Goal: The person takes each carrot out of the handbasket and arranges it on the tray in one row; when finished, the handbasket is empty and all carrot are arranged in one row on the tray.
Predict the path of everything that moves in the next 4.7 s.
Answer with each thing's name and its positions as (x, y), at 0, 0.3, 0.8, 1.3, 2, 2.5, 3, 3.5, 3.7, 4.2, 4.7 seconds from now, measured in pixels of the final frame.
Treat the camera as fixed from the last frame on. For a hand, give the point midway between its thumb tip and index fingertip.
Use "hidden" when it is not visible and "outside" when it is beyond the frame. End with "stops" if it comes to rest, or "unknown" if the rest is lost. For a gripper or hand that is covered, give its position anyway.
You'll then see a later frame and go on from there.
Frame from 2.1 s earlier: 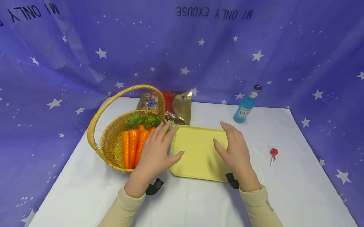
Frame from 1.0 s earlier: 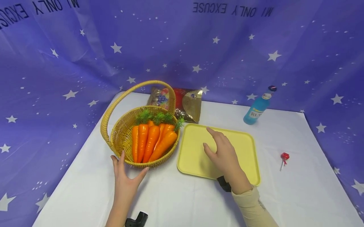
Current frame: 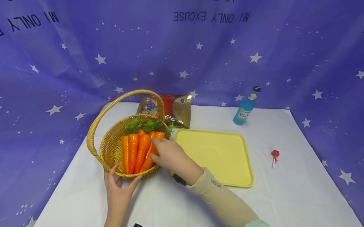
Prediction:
orange toy carrot: (151, 160) (151, 158) (150, 157) (149, 157) (153, 143) (154, 135) (181, 131) (180, 153) stops
right hand: (149, 147) (149, 149) (146, 154) (144, 153) (145, 145) (147, 139) (177, 133) (175, 151) (174, 151) (174, 149) (164, 140)

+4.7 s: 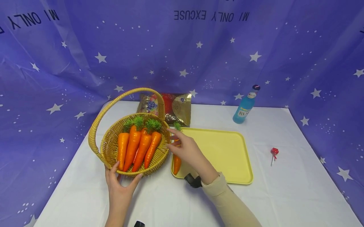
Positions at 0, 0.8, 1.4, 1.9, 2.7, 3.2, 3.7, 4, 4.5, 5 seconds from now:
orange toy carrot: (143, 150) (142, 150) (139, 150) (141, 146) (184, 145) (189, 153) (189, 154) (189, 155) (201, 156) (201, 156)
right hand: (165, 138) (141, 141) (133, 142) (134, 137) (180, 135) (185, 144) (183, 146) (183, 144) (179, 135) (148, 137)

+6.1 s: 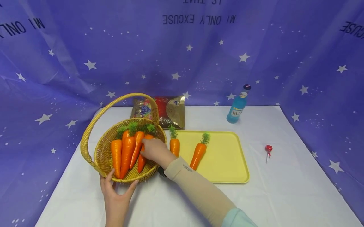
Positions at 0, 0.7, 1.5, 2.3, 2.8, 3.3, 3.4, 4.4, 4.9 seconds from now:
orange toy carrot: (144, 152) (147, 149) (134, 140) (214, 143) (209, 157) (198, 156) stops
right hand: (141, 149) (141, 146) (125, 145) (208, 140) (205, 153) (193, 154) (192, 154) (192, 150) (193, 146)

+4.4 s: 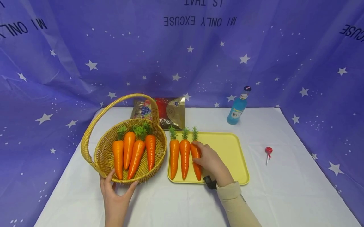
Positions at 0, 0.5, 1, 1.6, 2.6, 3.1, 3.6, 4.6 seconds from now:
orange toy carrot: (150, 150) (150, 150) (150, 150) (150, 150) (150, 150) (148, 151) (147, 147) (171, 140)
right hand: (192, 151) (193, 147) (197, 145) (177, 136) (141, 149) (141, 151) (138, 148) (166, 142)

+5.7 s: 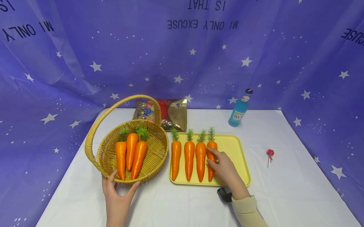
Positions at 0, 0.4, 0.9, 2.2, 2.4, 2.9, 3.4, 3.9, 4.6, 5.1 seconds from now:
right hand: (207, 156) (203, 157) (202, 156) (206, 153) (208, 149) (180, 139) (143, 148) (135, 157) (130, 160) (128, 158)

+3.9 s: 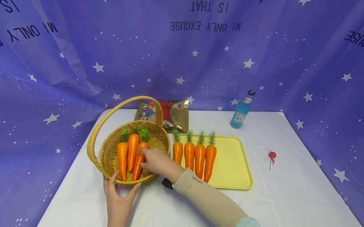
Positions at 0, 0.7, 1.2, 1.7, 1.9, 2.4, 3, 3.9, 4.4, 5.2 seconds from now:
orange toy carrot: (140, 159) (138, 158) (138, 157) (139, 152) (141, 150) (151, 147) (201, 146) (222, 163) stops
right hand: (136, 158) (131, 161) (130, 159) (132, 154) (134, 152) (145, 151) (196, 150) (218, 163) (215, 163) (218, 159)

